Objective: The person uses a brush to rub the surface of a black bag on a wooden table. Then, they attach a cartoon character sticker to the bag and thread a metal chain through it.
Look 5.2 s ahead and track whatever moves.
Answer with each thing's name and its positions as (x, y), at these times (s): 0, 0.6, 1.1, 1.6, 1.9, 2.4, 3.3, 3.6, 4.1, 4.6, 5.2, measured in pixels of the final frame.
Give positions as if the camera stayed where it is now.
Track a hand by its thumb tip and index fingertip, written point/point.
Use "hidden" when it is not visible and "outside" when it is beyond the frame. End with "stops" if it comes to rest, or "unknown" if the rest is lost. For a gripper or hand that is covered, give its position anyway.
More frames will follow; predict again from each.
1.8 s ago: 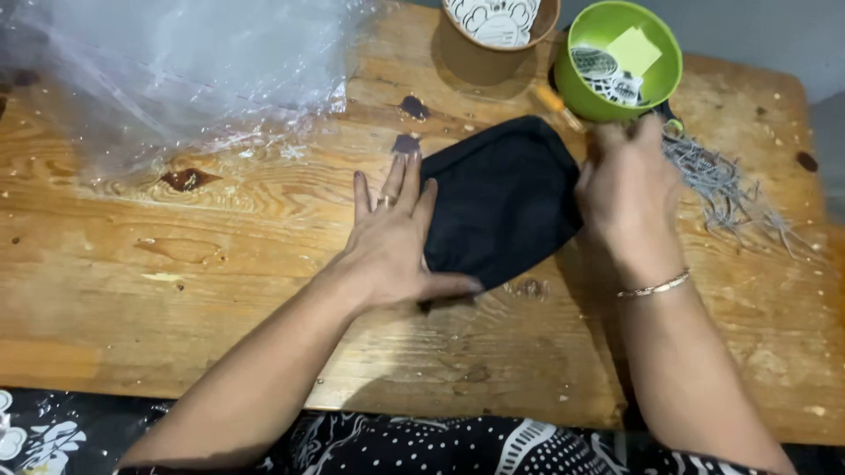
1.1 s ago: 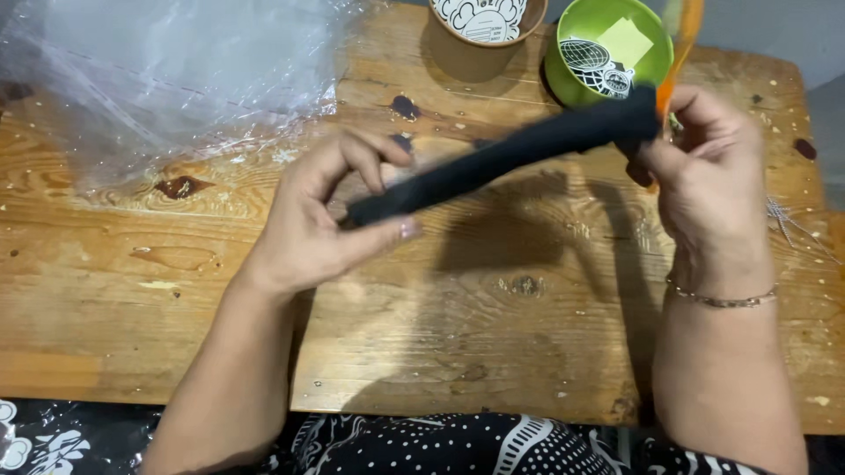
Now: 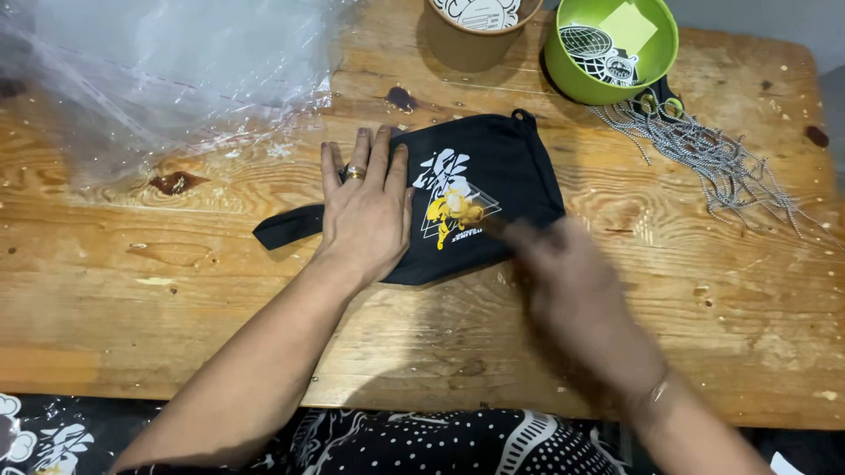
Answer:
black printed pouch bag: (462, 198) (462, 203) (458, 197) (467, 208) (469, 211) (469, 209) (484, 210) (491, 216) (488, 209) (499, 214) (509, 208)
orange toothbrush: (495, 227) (568, 150) (504, 154) (558, 164) (587, 217) (592, 222) (442, 236) (472, 167) (464, 194) (610, 184) (507, 281)
left hand: (410, 192)/(403, 147) (411, 193)/(395, 134) (437, 195)/(387, 127) (463, 237)/(437, 158) (465, 245)/(445, 160) (467, 252)/(446, 161) (518, 319)/(522, 262) (514, 314)/(523, 262) (519, 317)/(529, 256) (516, 314)/(533, 257) (495, 235)/(489, 169)
right hand: (531, 269)/(498, 222) (588, 184)/(574, 170) (539, 177)/(518, 162) (601, 183)/(574, 166) (624, 232)/(607, 231) (627, 231)/(614, 230) (478, 226)/(453, 227) (513, 172)/(486, 162) (508, 206)/(481, 194) (637, 212)/(612, 183) (528, 315)/(510, 277)

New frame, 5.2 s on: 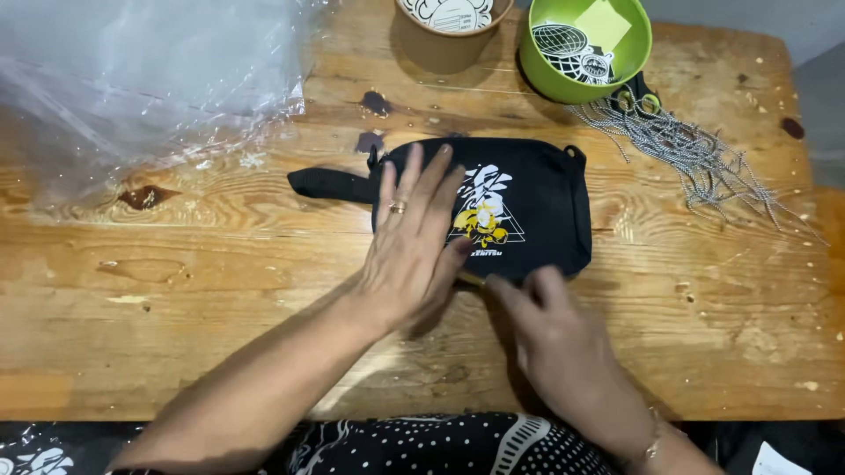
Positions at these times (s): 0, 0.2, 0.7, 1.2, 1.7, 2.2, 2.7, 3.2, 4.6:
black printed pouch bag: (482, 211) (480, 209) (480, 209) (481, 211) (478, 210) (482, 208) (490, 227) (487, 233) (490, 225)
orange toothbrush: (486, 284) (575, 242) (603, 189) (627, 153) (615, 153) (624, 176) (596, 186) (582, 163) (512, 200)
left hand: (468, 239)/(461, 172) (476, 238)/(451, 181) (473, 248)/(450, 182) (478, 258)/(435, 172) (476, 253)/(436, 172) (411, 175)/(378, 140) (424, 200)/(415, 177) (433, 184)/(437, 182) (431, 190)/(425, 185)
right hand: (508, 317)/(489, 279) (595, 286)/(583, 284) (621, 210)/(623, 191) (635, 184)/(637, 181) (603, 179)/(630, 178) (644, 206)/(643, 185) (577, 201)/(577, 200) (592, 194)/(600, 164) (529, 247)/(521, 228)

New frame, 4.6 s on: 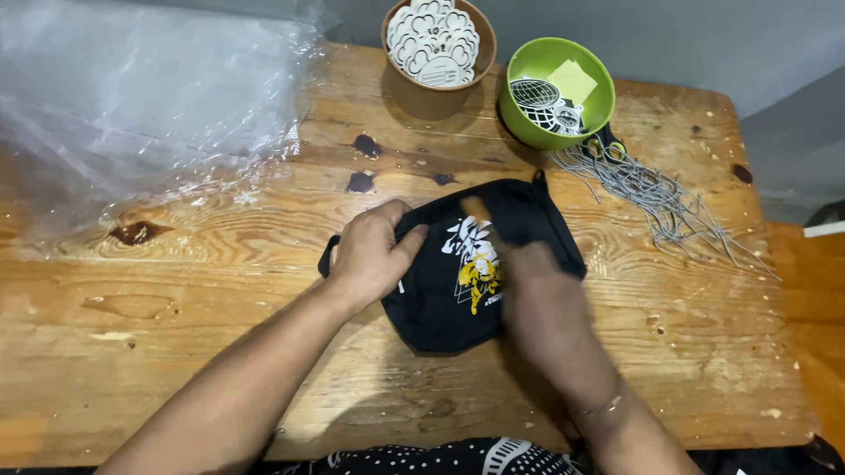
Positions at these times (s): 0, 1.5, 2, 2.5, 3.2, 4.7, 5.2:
black printed pouch bag: (475, 264) (455, 221) (464, 237) (472, 245) (477, 258) (445, 223) (441, 213)
orange toothbrush: (495, 240) (474, 241) (463, 258) (459, 252) (530, 224) (532, 223) (548, 232)
left hand: (420, 230)/(414, 225) (464, 285)/(393, 183) (458, 318)/(396, 192) (459, 325)/(400, 192) (463, 337)/(412, 199) (440, 298)/(383, 186) (443, 289)/(379, 183)
right hand: (511, 285)/(504, 267) (497, 275)/(486, 254) (492, 298)/(453, 254) (489, 287)/(463, 257) (549, 252)/(529, 228) (546, 248)/(550, 246) (559, 252)/(579, 266)

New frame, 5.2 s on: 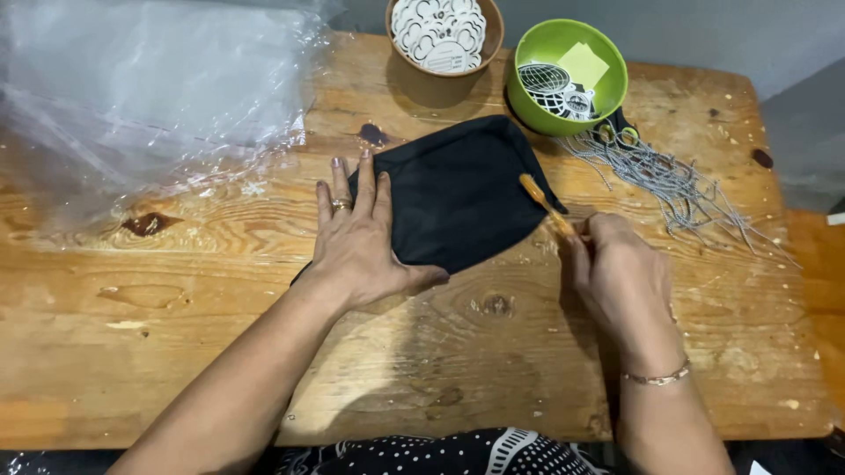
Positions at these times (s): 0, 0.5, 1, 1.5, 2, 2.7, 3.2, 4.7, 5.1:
black printed pouch bag: (446, 201) (448, 199) (447, 200) (464, 225) (462, 223) (461, 222) (468, 234) (484, 238) (486, 243)
orange toothbrush: (556, 218) (508, 273) (541, 228) (575, 197) (506, 204) (528, 200) (547, 190) (585, 205) (577, 238)
left hand: (449, 277)/(383, 171) (449, 281)/(383, 171) (445, 280)/(398, 174) (446, 303)/(411, 186) (457, 278)/(404, 184) (457, 277)/(406, 179) (462, 291)/(416, 191) (462, 266)/(417, 185) (463, 314)/(416, 175)
right hand: (568, 238)/(588, 251) (525, 287)/(534, 292) (556, 243)/(570, 254) (587, 215)/(590, 215) (519, 223)/(520, 221) (552, 220)/(545, 221) (570, 213)/(558, 207) (603, 220)/(606, 213) (601, 249)/(597, 235)

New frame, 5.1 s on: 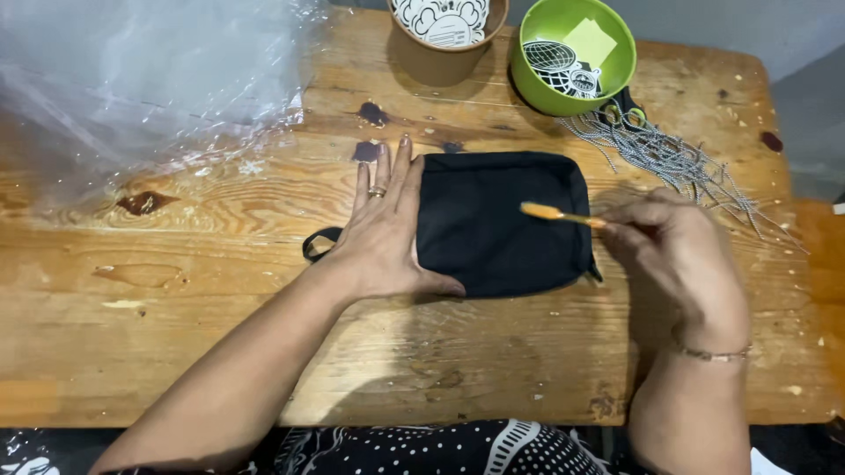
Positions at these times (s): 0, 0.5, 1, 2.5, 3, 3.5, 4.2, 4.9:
black printed pouch bag: (488, 224) (488, 227) (488, 228) (488, 218) (480, 223) (477, 217) (462, 216) (462, 216)
orange toothbrush: (581, 220) (542, 223) (496, 253) (545, 192) (455, 213) (567, 179) (644, 153) (573, 188)
left hand: (464, 297)/(418, 154) (465, 298)/(423, 153) (463, 299)/(421, 157) (493, 292)/(476, 211) (482, 303)/(462, 228) (473, 289)/(468, 243) (405, 173)/(378, 115) (471, 280)/(408, 166)
right hand: (606, 232)/(601, 218) (567, 229)/(562, 221) (521, 257)/(512, 247) (574, 220)/(542, 186) (493, 224)/(462, 215) (590, 193)/(582, 188) (654, 177)/(656, 149) (600, 213)/(607, 218)

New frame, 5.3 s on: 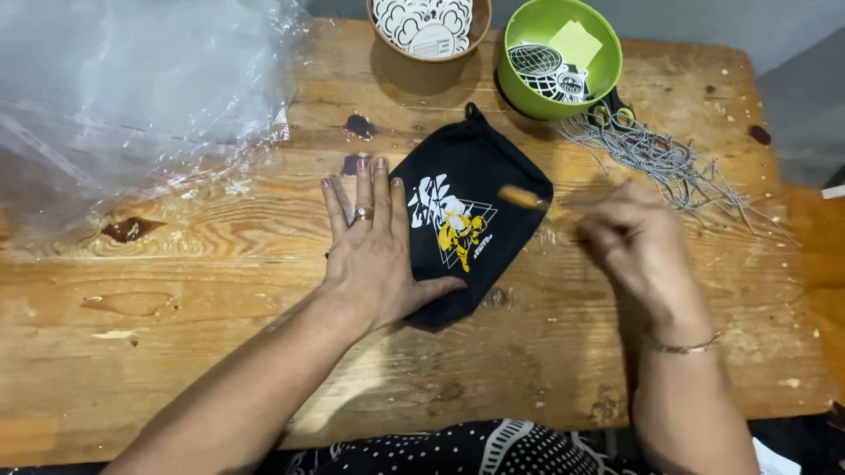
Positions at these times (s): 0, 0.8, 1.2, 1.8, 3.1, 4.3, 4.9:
black printed pouch bag: (453, 222) (452, 215) (448, 218) (452, 220) (456, 223) (451, 235) (438, 248)
orange toothbrush: (561, 211) (447, 239) (435, 224) (485, 149) (538, 202) (520, 232) (613, 255)
left hand: (466, 284)/(398, 177) (467, 286)/(378, 165) (468, 284)/(374, 165) (466, 292)/(376, 163) (443, 254)/(403, 160) (430, 303)/(428, 205) (421, 251)/(397, 175)
right hand: (585, 226)/(606, 229) (467, 252)/(450, 233) (460, 242)/(434, 218) (510, 176)/(495, 145) (547, 225)/(557, 202) (544, 250)/(525, 232) (499, 219)/(522, 158)

